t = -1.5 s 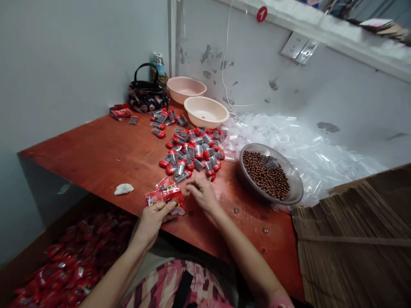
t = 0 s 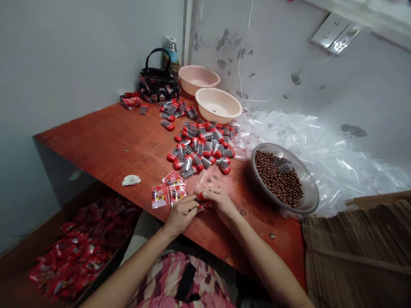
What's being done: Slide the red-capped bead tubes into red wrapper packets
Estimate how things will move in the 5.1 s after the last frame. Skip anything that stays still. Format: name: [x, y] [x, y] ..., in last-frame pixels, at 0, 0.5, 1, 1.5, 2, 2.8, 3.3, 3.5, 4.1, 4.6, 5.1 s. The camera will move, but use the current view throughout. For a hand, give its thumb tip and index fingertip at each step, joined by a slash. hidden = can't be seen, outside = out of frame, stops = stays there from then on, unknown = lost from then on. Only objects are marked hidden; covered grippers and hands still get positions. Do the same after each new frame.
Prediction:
red wrapper packet: [201, 204] [198, 203] [189, 196] [187, 192] [193, 194] [196, 190] [196, 190] [196, 190] [196, 190] [191, 194] [99, 221]
red-capped bead tube: [203, 197] [198, 193] [215, 189] [200, 207] [198, 210] [200, 207] [201, 206] [201, 208] [198, 205] [193, 201] hidden
left hand: [203, 207]/[205, 213] [200, 206]/[204, 207] [190, 198]/[192, 200] [185, 193]/[184, 191] [190, 193]/[191, 194] [201, 199]/[200, 202] [201, 200]/[201, 201] [202, 199]/[203, 203] [198, 199]/[201, 206] [195, 204]/[197, 206] [154, 212]/[156, 198]
right hand: [203, 194]/[199, 195] [210, 190]/[200, 186] [216, 192]/[210, 187] [204, 214]/[200, 211] [203, 214]/[199, 213] [205, 208]/[200, 206] [205, 206]/[201, 204] [206, 203]/[202, 204] [204, 206]/[202, 208] [199, 209]/[199, 206] [199, 201]/[197, 205]

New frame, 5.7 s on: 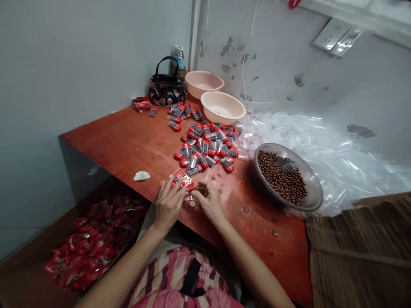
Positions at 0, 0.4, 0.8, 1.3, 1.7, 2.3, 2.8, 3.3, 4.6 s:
red wrapper packet: [189, 189] [193, 192] [187, 192] [183, 182] [190, 184] [196, 184] [196, 182] [186, 190] hidden
red-capped bead tube: [227, 165] [227, 165] [228, 161] [215, 189] [200, 197] [203, 198] [201, 196] [190, 195] hidden
left hand: [185, 196]/[190, 188] [192, 194]/[194, 198] [190, 192]/[190, 196] [181, 185]/[180, 183] [189, 184]/[188, 186] [199, 191]/[199, 195] [199, 188]/[200, 193] [194, 200]/[196, 203] [186, 193]/[187, 189]
right hand: [195, 192]/[198, 185] [201, 187]/[199, 184] [232, 168]/[223, 162] [212, 191]/[212, 189] [199, 201]/[198, 195] [200, 202]/[208, 194] [202, 200]/[207, 195] [197, 198]/[200, 197] [195, 186]/[197, 180]

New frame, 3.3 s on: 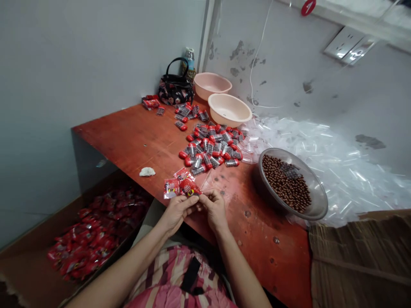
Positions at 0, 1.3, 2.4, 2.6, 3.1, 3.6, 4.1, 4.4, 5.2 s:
red wrapper packet: hidden [192, 189] [188, 179] [193, 180] [196, 180] [196, 180] [192, 180] [195, 178] hidden
left hand: [197, 199]/[199, 202] [190, 191]/[191, 187] [187, 180]/[186, 180] [192, 181]/[192, 183] [199, 190]/[200, 194] [198, 188]/[199, 195] [196, 187]/[197, 192] [197, 189]/[199, 194] [185, 198]/[185, 186]
right hand: [200, 196]/[203, 196] [199, 185]/[201, 179] [200, 203]/[199, 200] [201, 202]/[200, 200] [202, 201]/[201, 202] [201, 199]/[201, 201] [202, 198]/[200, 196] [202, 199]/[201, 198] [204, 193]/[203, 198]

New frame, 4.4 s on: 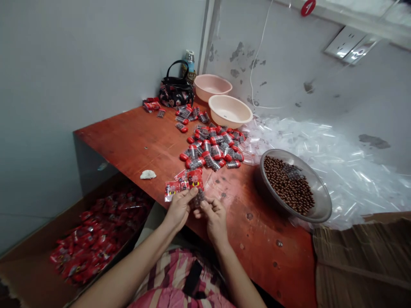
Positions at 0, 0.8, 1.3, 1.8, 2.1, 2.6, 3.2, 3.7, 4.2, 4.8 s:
red wrapper packet: hidden [188, 191] [193, 187] [190, 191] [184, 191] [187, 183] [194, 186] [195, 185] [194, 182] [198, 183]
red-capped bead tube: hidden hidden hidden hidden [209, 162] [198, 199] [202, 200] stops
left hand: [198, 191]/[200, 197] [186, 201]/[186, 189] [190, 197]/[194, 187] [190, 192]/[191, 198] [184, 189]/[184, 191] [184, 183]/[183, 183] [195, 189]/[196, 189] [200, 192]/[199, 196] [198, 192]/[197, 195] [200, 194]/[200, 199]
right hand: [204, 202]/[202, 200] [205, 195]/[204, 201] [198, 190]/[201, 183] [207, 166]/[208, 164] [209, 166]/[211, 164] [198, 209]/[199, 206] [200, 209]/[201, 205] [201, 207]/[202, 203] [200, 205]/[201, 203] [201, 206]/[202, 206]

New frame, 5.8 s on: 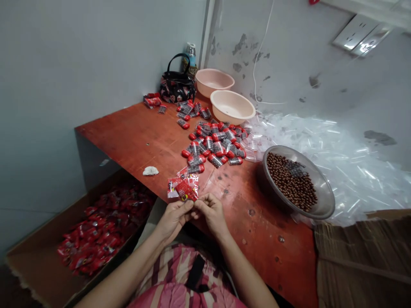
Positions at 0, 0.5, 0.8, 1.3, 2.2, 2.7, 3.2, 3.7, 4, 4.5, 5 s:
red wrapper packet: hidden [190, 188] [192, 187] [190, 187] [175, 184] [183, 184] [190, 184] [193, 185] [188, 188] hidden hidden
left hand: [192, 202]/[196, 207] [190, 198]/[189, 183] [191, 192]/[196, 187] [186, 188]/[190, 182] [175, 184]/[176, 186] [182, 184]/[182, 183] [193, 192]/[194, 192] [196, 195]/[197, 199] [194, 199]/[196, 201] [184, 198]/[182, 183] [191, 191]/[196, 185]
right hand: [196, 202]/[199, 203] [203, 196]/[201, 200] [204, 193]/[202, 195] [196, 186]/[198, 176] unknown

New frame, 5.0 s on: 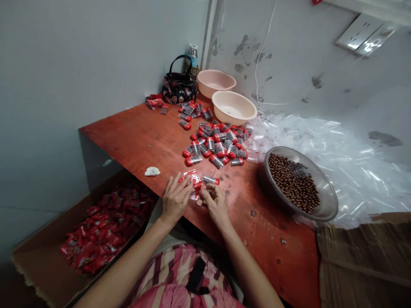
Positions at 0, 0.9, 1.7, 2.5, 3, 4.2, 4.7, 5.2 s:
red-capped bead tube: [211, 181] hidden hidden [200, 196] [199, 198] [178, 190] hidden hidden
red wrapper packet: [195, 189] [191, 194] [180, 182] [192, 181] [194, 182] [173, 188] hidden hidden
left hand: [192, 191]/[197, 185] [192, 193]/[189, 198] [178, 182]/[178, 181] [191, 183]/[193, 183] [198, 189]/[201, 192] [175, 198]/[181, 196] [195, 194]/[195, 184] [195, 194]/[194, 183]
right hand: [204, 191]/[205, 188] [200, 183]/[200, 179] unknown

